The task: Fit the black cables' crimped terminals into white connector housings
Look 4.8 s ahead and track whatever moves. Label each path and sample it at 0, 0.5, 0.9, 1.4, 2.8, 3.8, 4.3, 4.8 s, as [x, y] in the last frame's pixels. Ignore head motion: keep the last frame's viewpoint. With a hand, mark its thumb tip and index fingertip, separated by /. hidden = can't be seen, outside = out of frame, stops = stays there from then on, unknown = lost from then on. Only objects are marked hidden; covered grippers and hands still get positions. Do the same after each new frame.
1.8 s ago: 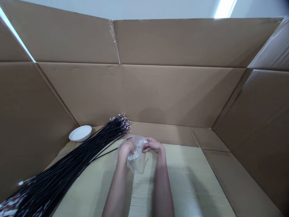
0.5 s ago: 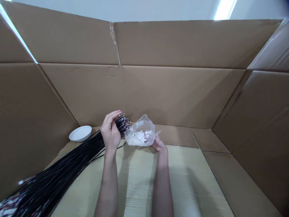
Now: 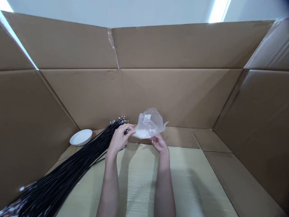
clear plastic bag of white connector housings: [149, 125] [150, 128] [148, 127] [141, 124] [141, 123] [143, 127] [143, 131] [143, 137]
left hand: [135, 131]/[134, 134] [135, 142]/[137, 129] [141, 137]/[140, 131] [135, 125]/[132, 128] [130, 123]/[131, 127] [131, 125]/[130, 121] [130, 125]/[129, 124] [129, 124]/[127, 130]
right hand: [152, 132]/[150, 133] [151, 131]/[148, 133] [150, 132]/[148, 134] [150, 137]/[148, 135] [152, 129]/[152, 123] [154, 130]/[155, 127] [155, 131]/[158, 126] [155, 132]/[159, 134]

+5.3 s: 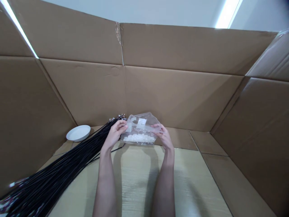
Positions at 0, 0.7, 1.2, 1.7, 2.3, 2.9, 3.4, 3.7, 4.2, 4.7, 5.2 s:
clear plastic bag of white connector housings: [140, 130] [141, 129] [142, 129] [141, 128] [137, 129] [138, 130] [135, 128] stops
left hand: [129, 126]/[127, 124] [126, 121]/[125, 124] [127, 121]/[128, 121] [126, 118]/[126, 121] [121, 117]/[120, 120] [122, 118]/[120, 124] [123, 119]/[120, 123] [121, 120]/[119, 125] stops
right hand: [152, 132]/[154, 127] [154, 125]/[156, 131] [157, 123]/[156, 127] [157, 124]/[159, 129] [153, 121]/[153, 124] [153, 121]/[156, 128] [160, 122]/[164, 129] [170, 123]/[169, 133] [175, 123]/[168, 133] [179, 128]/[172, 131] [179, 131]/[183, 131]

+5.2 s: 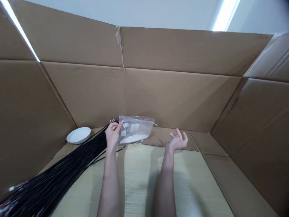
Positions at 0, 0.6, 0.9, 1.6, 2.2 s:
clear plastic bag of white connector housings: [135, 129] [135, 129] [135, 129] [134, 129] [148, 125]
left hand: [121, 121]/[119, 126] [120, 122]/[119, 125] [121, 122]/[119, 126] [121, 122]/[119, 126] [126, 123]/[125, 124]

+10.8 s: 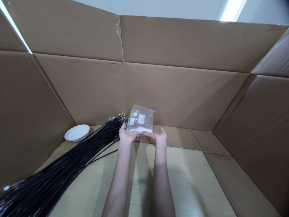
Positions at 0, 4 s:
left hand: [124, 122]/[132, 122] [149, 118]/[148, 124]
right hand: [160, 124]/[150, 125] [144, 117]/[134, 118]

